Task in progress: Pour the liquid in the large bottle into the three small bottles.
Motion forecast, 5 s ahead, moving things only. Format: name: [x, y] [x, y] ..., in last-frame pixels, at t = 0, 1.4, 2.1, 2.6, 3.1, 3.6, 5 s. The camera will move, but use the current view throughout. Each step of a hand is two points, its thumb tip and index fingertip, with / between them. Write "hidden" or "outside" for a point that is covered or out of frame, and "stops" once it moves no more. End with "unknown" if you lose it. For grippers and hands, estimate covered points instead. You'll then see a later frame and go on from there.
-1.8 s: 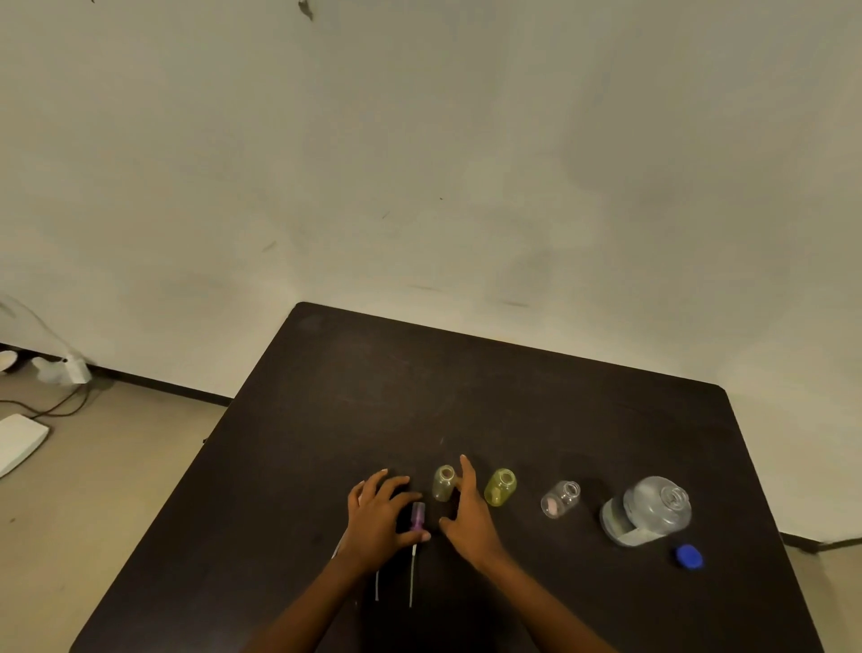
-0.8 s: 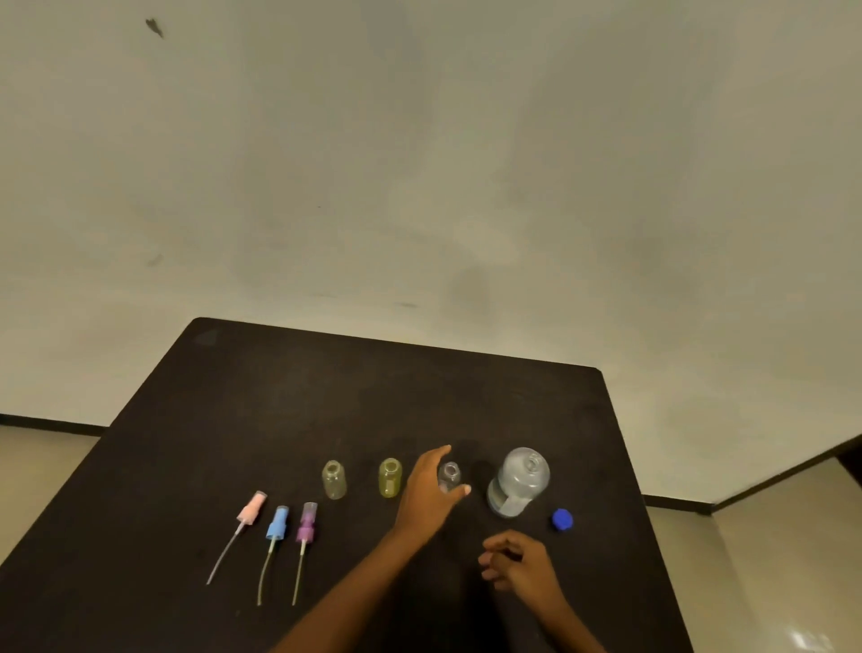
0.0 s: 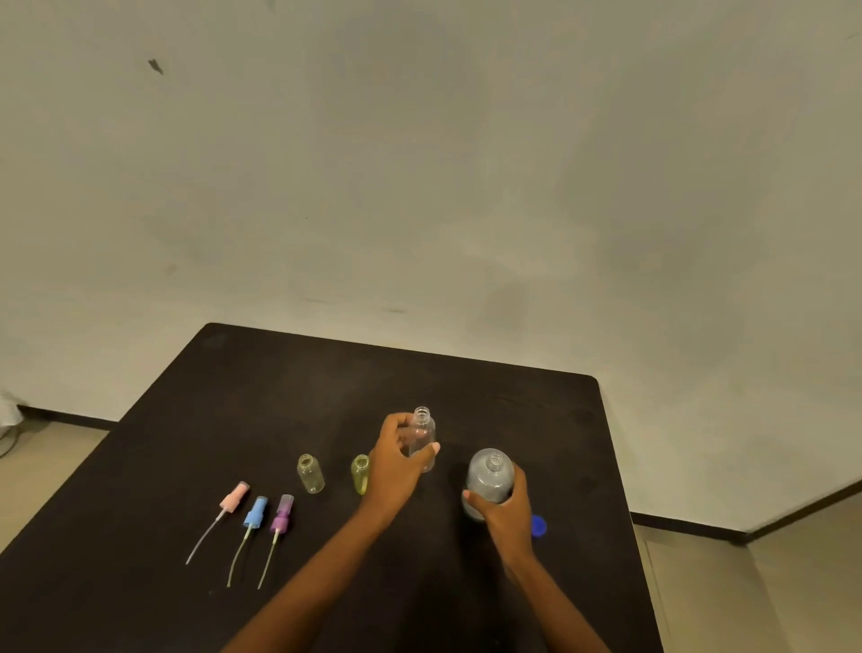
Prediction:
large clear bottle with blue label: [489, 482] [518, 208] [504, 207] [512, 220] [513, 222] [519, 221] [522, 213]
small clear pink-tinted bottle: [422, 438] [398, 252] [390, 269] [379, 266] [386, 280] stops
left hand: [436, 445]/[417, 416] [416, 255]/[411, 191] [407, 271]/[407, 214] [396, 269]/[399, 213] [405, 281]/[404, 224] stops
right hand: [461, 498]/[499, 462] [462, 255]/[520, 143] [453, 256]/[503, 142] [459, 269]/[510, 159] [457, 267]/[509, 163] [474, 268]/[513, 152] [499, 259]/[513, 140]

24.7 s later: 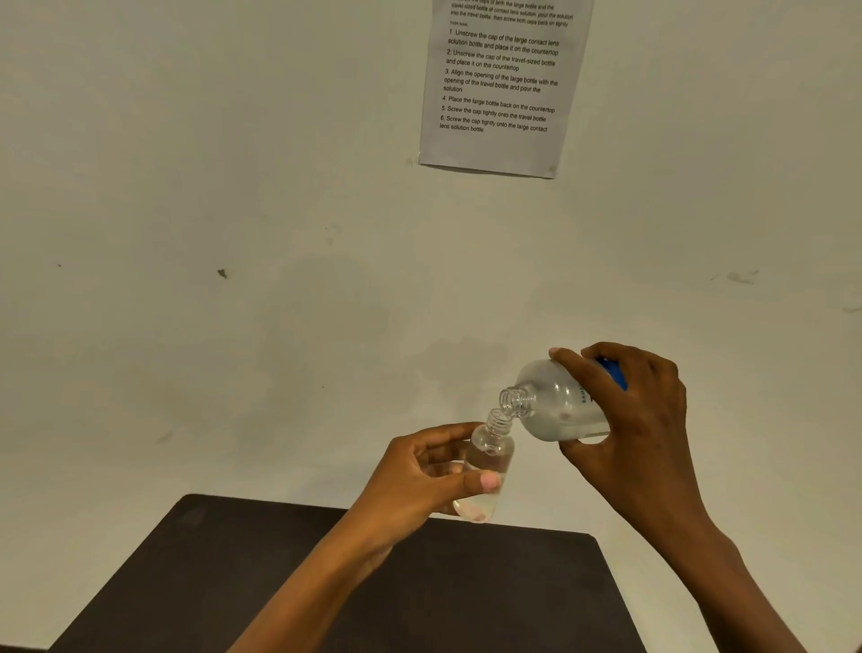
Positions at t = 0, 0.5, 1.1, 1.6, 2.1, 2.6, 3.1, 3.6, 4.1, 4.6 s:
large clear bottle with blue label: [570, 400] [568, 399] [568, 401] [567, 404] [558, 436] [533, 589] outside stops
small clear pink-tinted bottle: [485, 467] [486, 468] [486, 468] [487, 471] [485, 488] [469, 606] outside outside stops
left hand: [497, 471]/[490, 419] [497, 472]/[489, 419] [499, 475]/[491, 421] [502, 477]/[493, 424] [498, 505]/[489, 450] [483, 626]/[471, 574] outside/[456, 652] outside/[446, 649] outside/[392, 603] outside/[374, 652]
right hand: [551, 433]/[559, 351] [549, 432]/[560, 352] [551, 434]/[560, 354] [551, 438]/[560, 358] [541, 466]/[551, 396] [499, 616]/[535, 549] outside outside outside outside

